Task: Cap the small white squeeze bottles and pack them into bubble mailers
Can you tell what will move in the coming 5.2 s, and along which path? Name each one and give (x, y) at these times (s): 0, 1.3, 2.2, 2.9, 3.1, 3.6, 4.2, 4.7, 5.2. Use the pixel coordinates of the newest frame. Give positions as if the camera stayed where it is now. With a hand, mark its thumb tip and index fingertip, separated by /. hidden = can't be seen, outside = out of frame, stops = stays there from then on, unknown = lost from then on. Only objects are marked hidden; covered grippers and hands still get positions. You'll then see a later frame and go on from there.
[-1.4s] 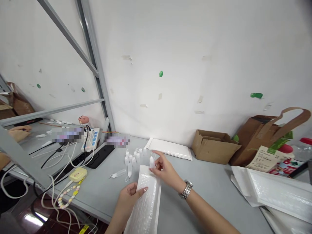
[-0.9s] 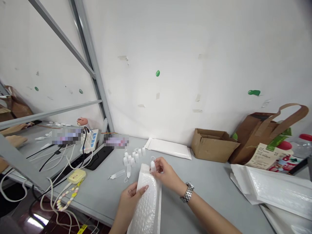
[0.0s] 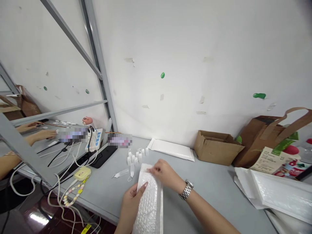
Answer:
white bubble mailer: (149, 201) (154, 201) (178, 201) outside outside (285, 184) stops
white bubble mailer: (172, 149) (172, 149) (172, 149) (172, 149) (172, 149) (172, 149) (172, 149) (167, 148) (176, 143)
left hand: (148, 183)/(150, 181) (154, 182)/(155, 180) (178, 210)/(175, 201) (166, 185)/(169, 182) (164, 184)/(165, 181) (158, 185)/(160, 182) (148, 185)/(151, 183) (152, 187)/(154, 185) (151, 185)/(152, 182)
right hand: (150, 167)/(155, 173) (157, 164)/(159, 166) (185, 179)/(179, 175) outside (299, 201)/(294, 191) (209, 168)/(209, 164) (175, 152)/(181, 152) (178, 157)/(181, 155) (192, 152)/(190, 154)

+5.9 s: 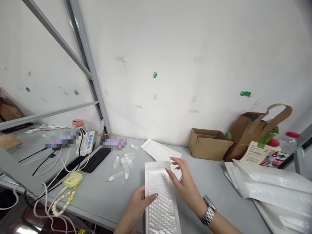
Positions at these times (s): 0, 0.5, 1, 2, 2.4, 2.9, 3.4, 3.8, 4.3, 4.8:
white bubble mailer: (161, 200) (143, 205) (144, 204) (141, 205) (134, 205) (139, 203) (143, 203) (139, 208) (144, 203) (151, 205)
small white squeeze bottle: hidden (129, 164) (147, 162) hidden hidden hidden hidden hidden hidden hidden
small white squeeze bottle: hidden hidden hidden (130, 158) (130, 160) (146, 169) hidden hidden hidden hidden
small white squeeze bottle: hidden hidden hidden hidden hidden (121, 163) (121, 163) (121, 165) (143, 172) (153, 175)
left hand: (157, 192)/(158, 187) (141, 188)/(142, 187) (145, 190)/(144, 188) (141, 185)/(142, 192) (134, 185)/(136, 189) (139, 184)/(141, 181) (144, 185)/(146, 187) (141, 187)/(143, 191) (144, 185)/(145, 182) (151, 188)/(151, 185)
right hand: (171, 169)/(171, 158) (125, 160)/(129, 157) (152, 149)/(149, 154) (132, 155)/(131, 151) (129, 153)/(127, 156) (147, 163)/(146, 162) (138, 161)/(135, 159) (119, 159)/(118, 160) (149, 163)/(147, 164) (155, 163)/(155, 165)

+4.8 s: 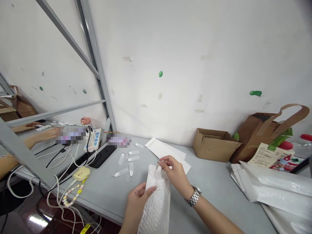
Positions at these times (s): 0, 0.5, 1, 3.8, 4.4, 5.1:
white bubble mailer: (156, 201) (166, 202) (204, 207) (292, 174) (276, 167) (276, 167)
white bubble mailer: (167, 153) (167, 153) (167, 153) (167, 153) (183, 190) (179, 188)
small white squeeze bottle: (121, 172) (121, 172) (121, 172) (121, 172) (121, 171) (129, 166)
left hand: (156, 186)/(156, 183) (160, 184)/(162, 190) (186, 177)/(185, 176) (133, 178)/(128, 174) (118, 174)/(118, 172) (126, 169)/(125, 170)
right hand: (161, 161)/(160, 163) (161, 181)/(164, 188) (213, 197)/(207, 188) (258, 174)/(245, 167) (178, 168)/(177, 166) (172, 186)/(170, 171)

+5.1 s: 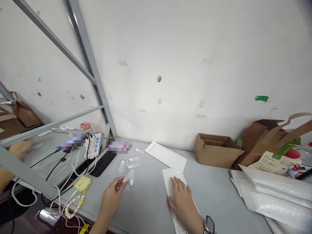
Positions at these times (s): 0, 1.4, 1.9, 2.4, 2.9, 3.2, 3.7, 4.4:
small white squeeze bottle: (128, 177) (138, 177) (143, 188) (148, 189) (142, 190) hidden hidden hidden
small white squeeze bottle: (132, 180) (132, 180) (132, 180) (132, 180) (132, 180) (132, 180) (129, 176) (153, 183)
left hand: (126, 180)/(125, 180) (136, 179)/(135, 177) (138, 190)/(142, 189) (141, 190)/(146, 189) (136, 192)/(139, 193) (149, 195)/(152, 197) (134, 177)/(128, 175) (150, 185)/(155, 181)
right hand: (172, 196)/(170, 179) (162, 206)/(161, 194) (157, 175)/(156, 180) (157, 174)/(161, 183) (143, 202)/(149, 199) (147, 199)/(150, 198) (153, 186)/(154, 191) (160, 175)/(158, 187)

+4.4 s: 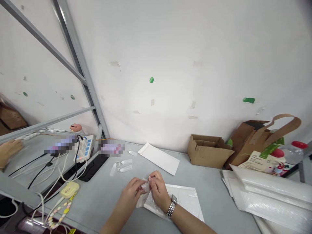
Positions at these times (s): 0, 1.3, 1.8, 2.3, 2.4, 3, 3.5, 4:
white bubble mailer: (171, 201) (174, 200) (178, 201) (183, 207) (184, 201) (179, 194) (181, 184) (167, 174)
small white squeeze bottle: (126, 168) (127, 169) (150, 187) hidden hidden hidden hidden hidden
left hand: (141, 189)/(147, 184) (127, 171)/(128, 170) (147, 186)/(151, 184) (157, 189)/(162, 185) (157, 183)/(161, 179) (156, 172)/(151, 178) (174, 191)/(184, 186) (174, 185)/(159, 165)
right hand: (151, 178)/(150, 190) (148, 172)/(150, 183) (191, 178)/(194, 185) unknown

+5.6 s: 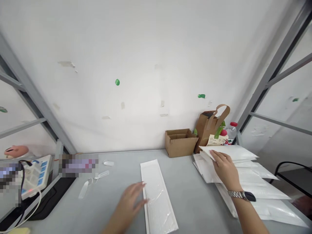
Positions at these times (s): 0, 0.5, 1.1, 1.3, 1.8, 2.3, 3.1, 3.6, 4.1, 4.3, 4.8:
white bubble mailer: (158, 196) (158, 196) (158, 196) (158, 196) (158, 198) (148, 197) (146, 197) (147, 195) (155, 196) (153, 195) (148, 194)
small white squeeze bottle: (102, 175) (102, 175) (144, 184) (151, 178) (157, 162) (156, 164) hidden hidden hidden hidden hidden
small white squeeze bottle: (84, 190) (88, 187) (139, 177) (137, 172) (136, 172) (136, 171) (136, 171) (136, 170) (149, 168) (160, 161) (160, 160)
left hand: (143, 197)/(145, 183) (89, 189)/(85, 187) (143, 189)/(142, 182) (148, 181)/(147, 178) (158, 184)/(152, 168) (155, 177)/(153, 171) (154, 171)/(150, 166) (138, 171)/(134, 174) (150, 169)/(148, 170) (148, 169)/(145, 176) (148, 167)/(147, 172)
right hand: (213, 158)/(209, 151) (179, 163)/(177, 156) (145, 180)/(144, 182) (155, 170)/(154, 175) (157, 156)/(157, 158) (157, 160)/(160, 162) (155, 165)/(156, 171) (157, 166)/(159, 166) (153, 162)/(153, 163) (161, 155)/(161, 156) (163, 155)/(162, 154)

